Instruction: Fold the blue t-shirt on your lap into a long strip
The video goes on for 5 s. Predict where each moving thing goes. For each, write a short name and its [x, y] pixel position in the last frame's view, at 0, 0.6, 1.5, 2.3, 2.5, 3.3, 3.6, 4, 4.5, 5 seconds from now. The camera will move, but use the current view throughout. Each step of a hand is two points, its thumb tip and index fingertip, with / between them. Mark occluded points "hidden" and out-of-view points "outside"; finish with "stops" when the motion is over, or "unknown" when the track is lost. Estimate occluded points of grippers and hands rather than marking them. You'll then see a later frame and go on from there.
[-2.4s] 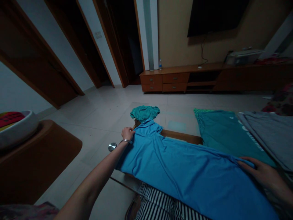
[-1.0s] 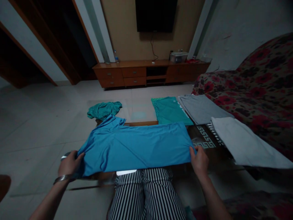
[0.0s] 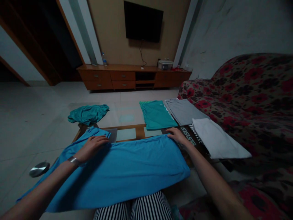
blue t-shirt: [117, 171] [120, 170] [126, 164] [119, 169] [112, 170] [110, 168] [108, 172] [107, 172] [113, 169] [113, 171]
left hand: [102, 146]/[108, 143] [105, 144]/[106, 143] [107, 140]/[107, 136] [69, 146]/[66, 145] [54, 148]/[59, 148] [69, 151]/[62, 146] [65, 153]/[65, 149] [66, 152]/[66, 149] [65, 152]/[67, 149] [67, 150]/[68, 148]
right hand: [169, 135]/[166, 132] [168, 136]/[168, 135] [171, 132]/[173, 132] [98, 135]/[96, 133] [89, 134]/[89, 135] [85, 126]/[87, 128] [85, 130]/[86, 129] [99, 130]/[105, 132] [107, 131]/[105, 131] [116, 138]/[117, 139]

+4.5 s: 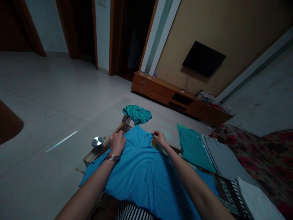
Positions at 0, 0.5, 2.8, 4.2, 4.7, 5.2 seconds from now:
blue t-shirt: [149, 176] [151, 180] [175, 185] [180, 191] [180, 191] [180, 194]
left hand: [124, 137]/[125, 134] [126, 136]/[125, 134] [158, 145]/[155, 143] [136, 155]/[136, 146] [100, 154]/[98, 155] [102, 192]/[106, 189]
right hand: [155, 136]/[152, 135] [164, 149]/[163, 150] outside [210, 183]/[210, 175] [216, 206]/[211, 193] [147, 187]/[141, 181]

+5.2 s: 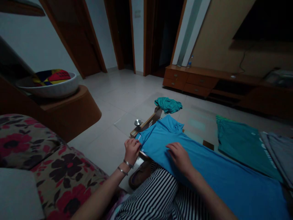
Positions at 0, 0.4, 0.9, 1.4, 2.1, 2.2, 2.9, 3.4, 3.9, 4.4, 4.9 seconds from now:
blue t-shirt: [201, 166] [190, 156] [187, 154] [183, 156] [181, 157] [181, 158] [180, 157] [180, 157] [184, 161] [186, 161] [197, 162]
left hand: [140, 145]/[142, 145] [140, 145]/[142, 145] [134, 142]/[133, 144] [129, 138]/[129, 137] [160, 131]/[160, 123] [159, 132]/[160, 124] [153, 127]/[156, 125] [155, 133]/[157, 126] [153, 130]/[155, 126] [152, 122]/[156, 119] [153, 121]/[155, 119]
right hand: [169, 151]/[165, 147] [143, 136]/[140, 140] [140, 132]/[137, 133] [142, 125]/[141, 126] [169, 115]/[170, 114] [170, 113]/[172, 113] [172, 112]/[171, 108] [171, 117]/[167, 112] [191, 137]/[187, 134] [181, 133]/[178, 132] [166, 139]/[164, 135]

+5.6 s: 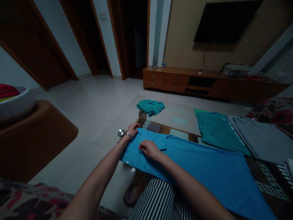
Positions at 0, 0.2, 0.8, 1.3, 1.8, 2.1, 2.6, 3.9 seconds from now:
blue t-shirt: [188, 166] [187, 167] [186, 165] [186, 166] [184, 165] [180, 164] [179, 162] [179, 157]
left hand: [136, 130]/[140, 127] [136, 131]/[140, 127] [137, 129]/[139, 128] [136, 129]/[139, 128] [136, 129]/[139, 129] [137, 129]/[138, 128] [135, 127]/[138, 126] [177, 144]/[178, 136]
right hand: [141, 149]/[139, 150] [141, 153]/[140, 152] [143, 146]/[141, 145] [143, 147]/[140, 148] [160, 145]/[154, 143] [169, 136]/[165, 134] [179, 134]/[175, 131] [238, 155]/[236, 149]

